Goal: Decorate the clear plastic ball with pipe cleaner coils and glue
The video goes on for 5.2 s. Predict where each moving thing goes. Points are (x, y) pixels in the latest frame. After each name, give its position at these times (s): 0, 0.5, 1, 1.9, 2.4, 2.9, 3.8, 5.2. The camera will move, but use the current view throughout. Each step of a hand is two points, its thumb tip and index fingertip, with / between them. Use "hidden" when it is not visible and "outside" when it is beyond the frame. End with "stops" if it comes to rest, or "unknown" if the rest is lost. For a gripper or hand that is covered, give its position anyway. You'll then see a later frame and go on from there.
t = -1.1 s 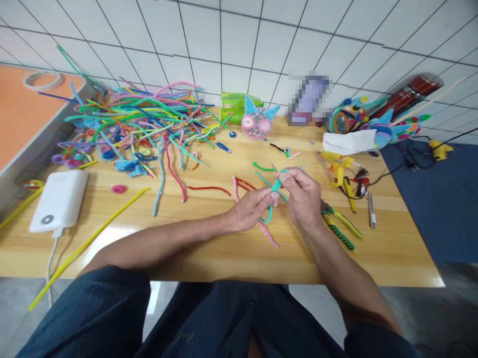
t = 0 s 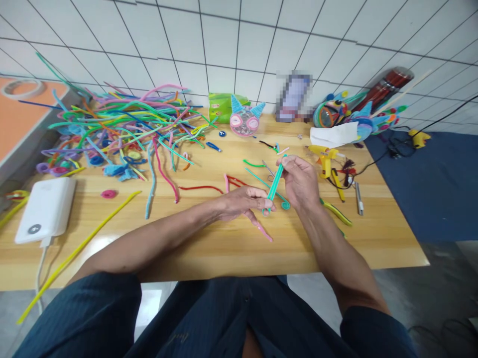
folded teal pipe cleaner: (276, 183) (263, 194) (274, 177) (274, 177) (275, 175) (274, 177) (269, 170) (261, 181)
left hand: (279, 207)/(270, 210) (273, 177)/(267, 189) (275, 191)/(264, 203) (267, 196)/(264, 191) (263, 193)/(264, 187) (270, 191)/(262, 200) (259, 175)/(257, 172) (256, 183)/(252, 191)
right hand: (280, 158)/(282, 167) (266, 166)/(266, 175) (278, 159)/(281, 166) (290, 151)/(290, 159) (293, 150)/(290, 160) (284, 155)/(283, 163) (292, 150)/(294, 158) (263, 181)/(269, 186)

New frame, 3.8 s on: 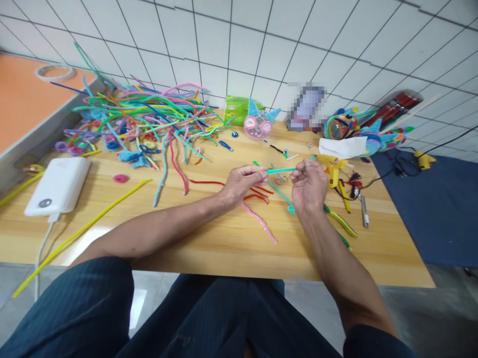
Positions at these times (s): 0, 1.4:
folded teal pipe cleaner: (281, 171) (272, 181)
left hand: (271, 174)/(268, 173) (267, 183)/(262, 190)
right hand: (306, 154)/(306, 162) (274, 181)/(279, 187)

